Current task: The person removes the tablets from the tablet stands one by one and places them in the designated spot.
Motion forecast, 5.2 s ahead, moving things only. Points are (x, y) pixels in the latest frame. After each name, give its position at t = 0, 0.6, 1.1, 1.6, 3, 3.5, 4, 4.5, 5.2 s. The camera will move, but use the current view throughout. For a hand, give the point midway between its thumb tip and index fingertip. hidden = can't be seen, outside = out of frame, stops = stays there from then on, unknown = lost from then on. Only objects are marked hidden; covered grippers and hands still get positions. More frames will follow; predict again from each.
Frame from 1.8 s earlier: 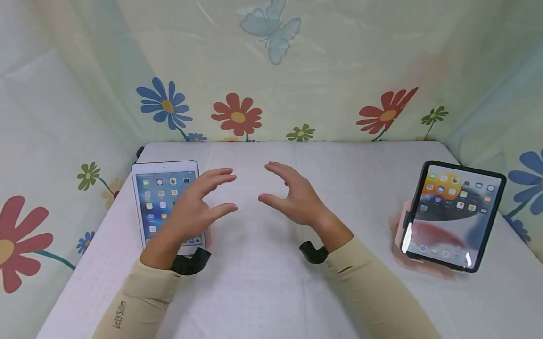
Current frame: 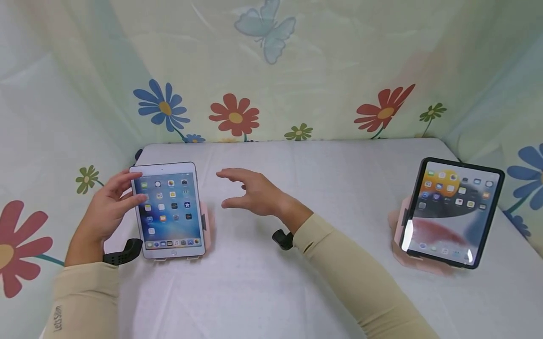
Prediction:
white tablet: (167, 210) (167, 210) (167, 210) (167, 210) (176, 206) (186, 201) (201, 199) (214, 196) (228, 197)
left hand: (156, 182) (162, 183) (164, 183) (164, 182) (167, 179) (175, 173) (189, 169) (204, 164) (217, 165)
right hand: (230, 189) (223, 186) (215, 186) (205, 187) (210, 171) (221, 165) (236, 161) (251, 159) (264, 160)

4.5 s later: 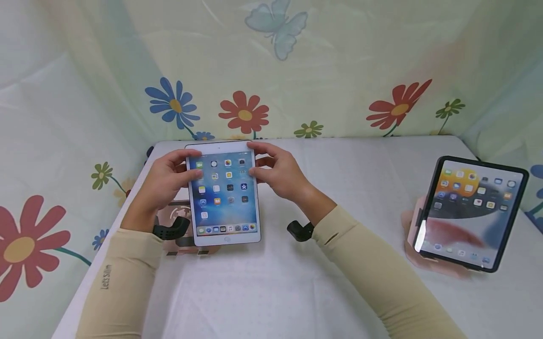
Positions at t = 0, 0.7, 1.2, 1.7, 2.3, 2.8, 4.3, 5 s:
white tablet: (223, 193) (237, 194) (251, 201) (260, 205) (268, 206) (273, 209) (276, 210) (275, 214)
left hand: (214, 162) (227, 163) (243, 169) (253, 173) (259, 171) (264, 173) (267, 176) (268, 178)
right hand: (260, 156) (274, 158) (290, 166) (299, 172) (308, 173) (313, 176) (309, 179) (307, 182)

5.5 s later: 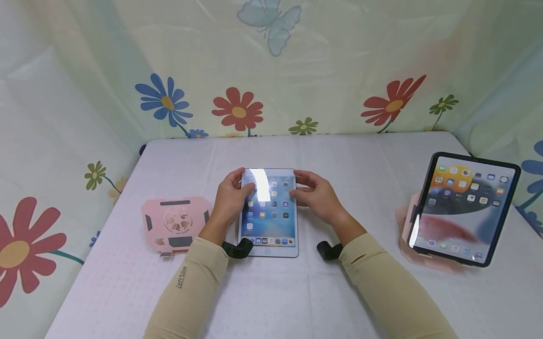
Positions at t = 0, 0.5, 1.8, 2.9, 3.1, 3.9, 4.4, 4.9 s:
left hand: (261, 175) (259, 176) (257, 177) (258, 179) (258, 179) (258, 179) (259, 179) (272, 169)
right hand: (303, 181) (301, 183) (297, 186) (296, 188) (296, 188) (296, 188) (296, 190) (308, 182)

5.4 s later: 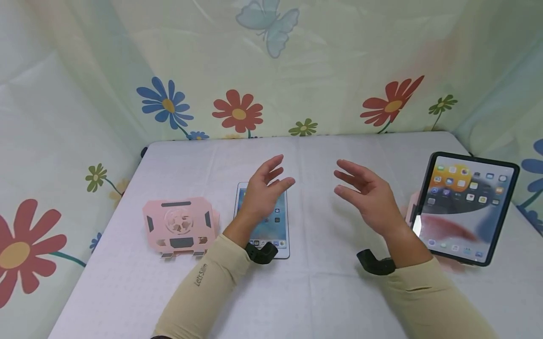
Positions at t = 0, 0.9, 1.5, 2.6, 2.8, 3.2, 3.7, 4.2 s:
left hand: (300, 167) (367, 165) (398, 168) (420, 173) (424, 176) (430, 180) (440, 185) (447, 185)
right hand: (349, 174) (464, 183) (530, 184) (538, 186) (532, 188) (526, 189) (521, 188) (516, 184)

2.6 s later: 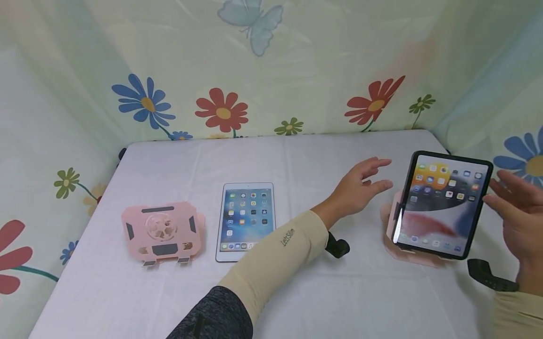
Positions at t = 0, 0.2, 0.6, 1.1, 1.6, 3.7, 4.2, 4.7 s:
black tablet: (442, 205) (442, 205) (442, 205) (442, 205) (442, 204) (436, 201) (415, 199) (390, 200)
left hand: (403, 172) (406, 174) (412, 179) (421, 183) (428, 183) (416, 171) (397, 167) (372, 167)
right hand: (508, 182) (504, 184) (499, 185) (494, 184) (490, 181) (486, 173) (463, 172) (434, 172)

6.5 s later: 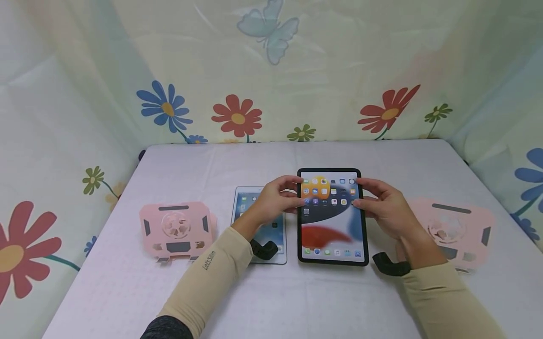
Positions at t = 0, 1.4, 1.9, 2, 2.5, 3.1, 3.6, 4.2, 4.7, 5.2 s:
black tablet: (332, 217) (320, 222) (320, 223) (320, 223) (319, 221) (319, 224) stops
left hand: (316, 191) (308, 199) stops
right hand: (364, 190) (352, 197) (353, 197) (353, 197) (354, 196) (354, 198) (353, 199) (350, 202) stops

